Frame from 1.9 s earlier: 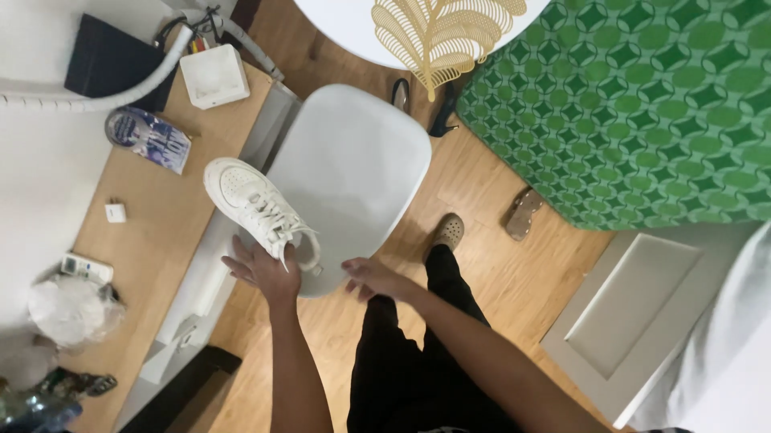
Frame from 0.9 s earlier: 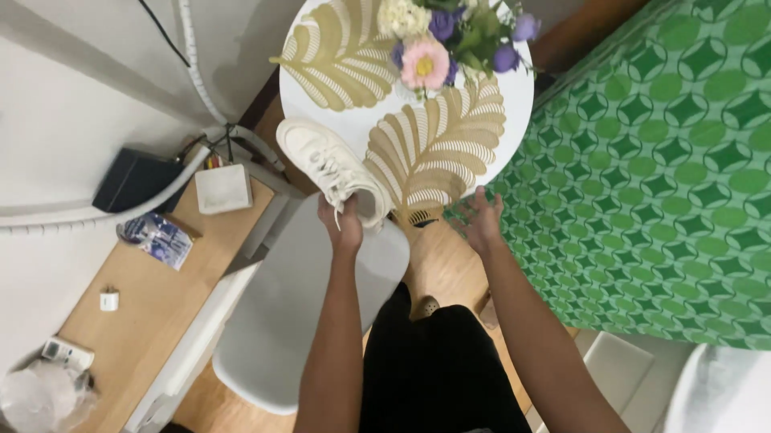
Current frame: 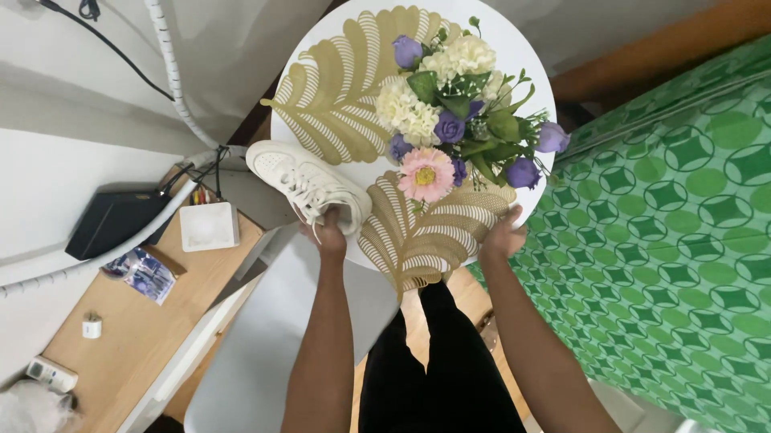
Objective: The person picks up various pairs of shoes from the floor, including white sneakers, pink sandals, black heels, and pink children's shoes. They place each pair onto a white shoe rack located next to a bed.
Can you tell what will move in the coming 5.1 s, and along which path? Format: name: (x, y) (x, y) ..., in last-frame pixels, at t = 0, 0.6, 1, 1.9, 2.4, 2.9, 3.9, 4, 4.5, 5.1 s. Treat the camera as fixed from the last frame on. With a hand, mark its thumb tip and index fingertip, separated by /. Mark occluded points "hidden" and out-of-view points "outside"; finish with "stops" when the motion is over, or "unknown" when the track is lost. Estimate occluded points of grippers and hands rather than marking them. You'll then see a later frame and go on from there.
white sneaker: (308, 184) (321, 161) (328, 129) (336, 46) (336, 52) (396, 231) (478, 423) outside outside outside
round white table with leaf placemats and flowers: (412, 130) (420, 106) (425, 70) (436, 10) outside (432, 29) (432, 29) (432, 29) hidden hidden
left hand: (335, 210)/(299, 195) (347, 187)/(332, 171) (356, 161)/(331, 144) (366, 81)/(330, 67) (358, 80)/(342, 68) (412, 254)/(394, 245) outside/(456, 414) outside outside outside
right hand: (519, 205)/(510, 217) (529, 173)/(519, 190) (539, 135)/(531, 152) (555, 50)/(545, 75) (536, 82)/(549, 80) (444, 265)/(443, 251) outside outside outside outside

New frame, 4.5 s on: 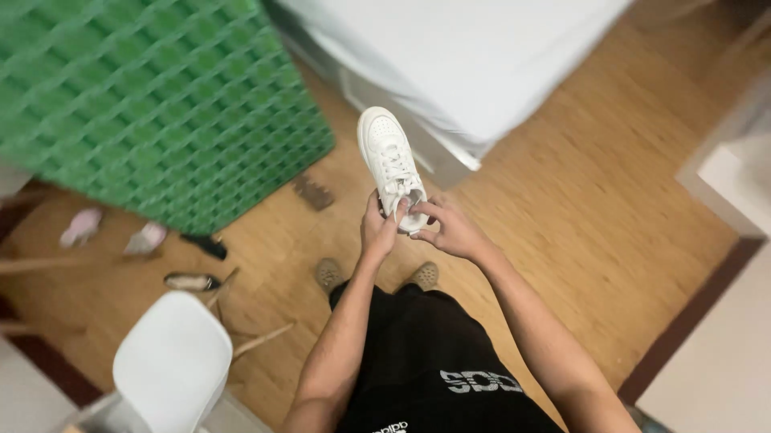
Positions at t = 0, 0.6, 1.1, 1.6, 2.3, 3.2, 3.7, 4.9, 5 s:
white sneaker: (393, 166) (726, 134) outside outside outside outside outside outside outside
left hand: (404, 200)/(388, 185) (652, 182)/(631, 160) outside outside outside outside outside outside outside
right hand: (414, 237)/(410, 213) (654, 209)/(672, 184) outside outside outside outside outside outside outside

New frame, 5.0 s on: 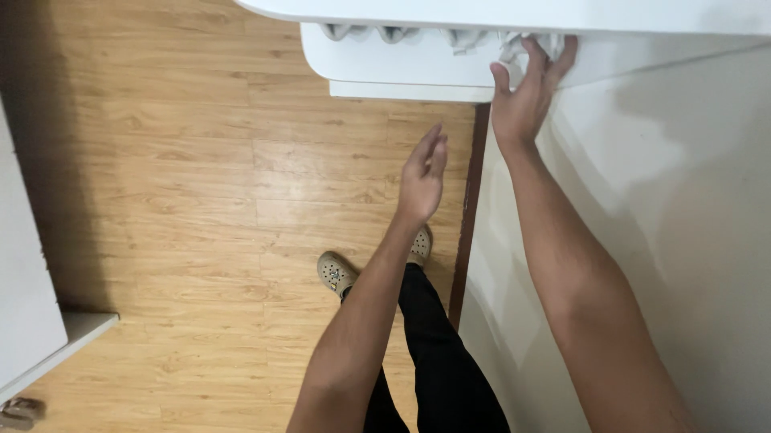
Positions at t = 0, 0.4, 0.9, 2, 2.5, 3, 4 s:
left hand: (441, 140)/(437, 123) (361, 268)/(362, 253) outside outside outside outside outside
right hand: (495, 65)/(526, 40) (453, 204)/(467, 191) (262, 374)/(262, 361) outside outside outside (41, 402)/(36, 389)

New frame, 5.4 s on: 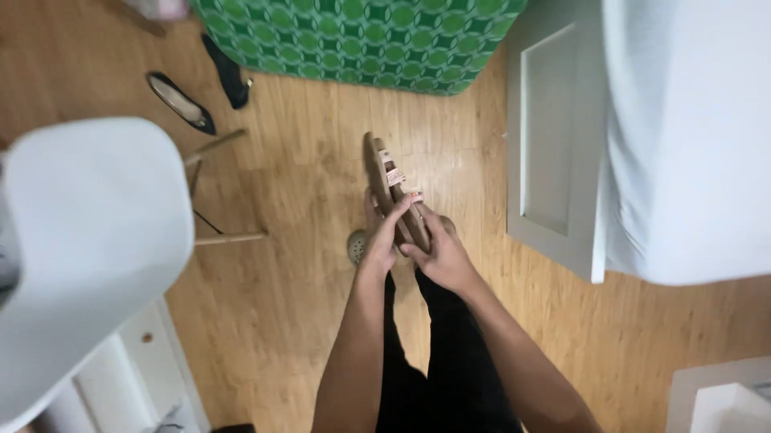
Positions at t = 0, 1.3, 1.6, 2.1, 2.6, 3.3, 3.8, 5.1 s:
pair of pink sandals: (396, 190) outside outside outside outside outside outside outside
left hand: (407, 198)/(372, 187) outside outside outside outside outside outside outside
right hand: (405, 247)/(420, 201) outside outside outside outside outside outside outside

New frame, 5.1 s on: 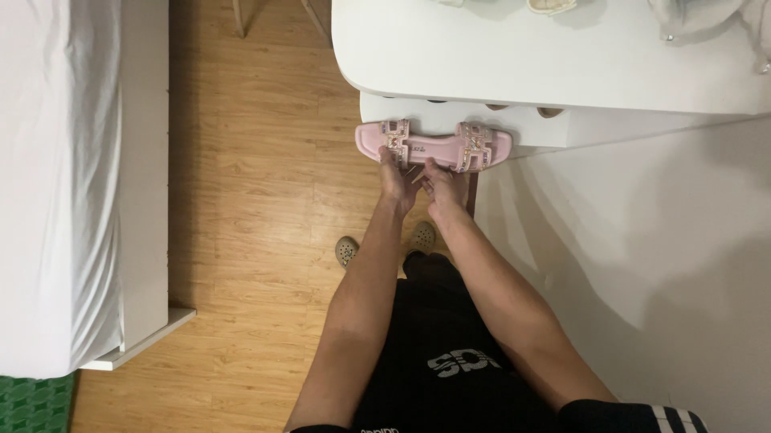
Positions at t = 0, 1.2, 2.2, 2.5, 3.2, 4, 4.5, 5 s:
pair of pink sandals: (432, 146) (425, 131) (424, 120) (424, 120) (424, 120) hidden hidden hidden
left hand: (380, 151)/(407, 147) (391, 137)/(380, 136) (397, 151)/(375, 144) (358, 200)/(352, 188) (224, 416)/(219, 405) outside outside outside
right hand: (427, 160)/(437, 159) (439, 146)/(443, 141) (458, 154)/(475, 155) (412, 173)/(410, 172) (228, 352)/(227, 349) outside outside outside

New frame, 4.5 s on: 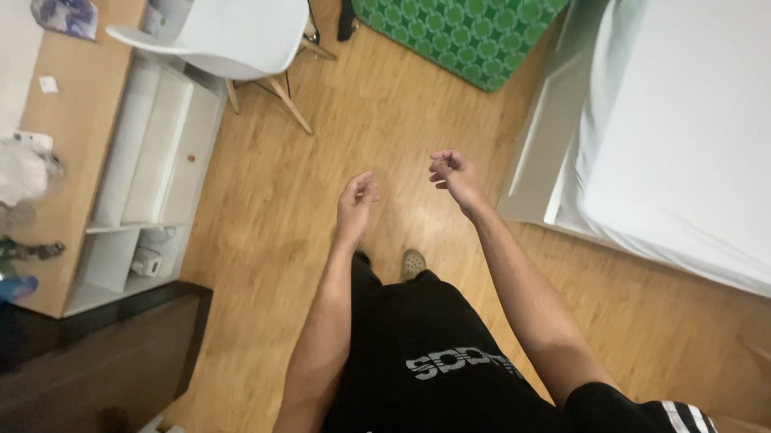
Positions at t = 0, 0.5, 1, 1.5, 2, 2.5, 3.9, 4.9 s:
black high-heeled shoe: (347, 20) (347, 20) (347, 20) (347, 20) (347, 20) (354, 37) outside (585, 280)
left hand: (373, 186)/(370, 174) (319, 57)/(325, 52) outside (337, 9)/(340, 8) (344, 40)/(344, 39) (334, 24)/(339, 32) outside (527, 262)/(545, 264)
right hand: (437, 162)/(434, 159) (378, 61)/(379, 59) outside (361, 13)/(362, 13) (351, 50)/(350, 33) (355, 59)/(349, 45) outside (518, 266)/(554, 279)

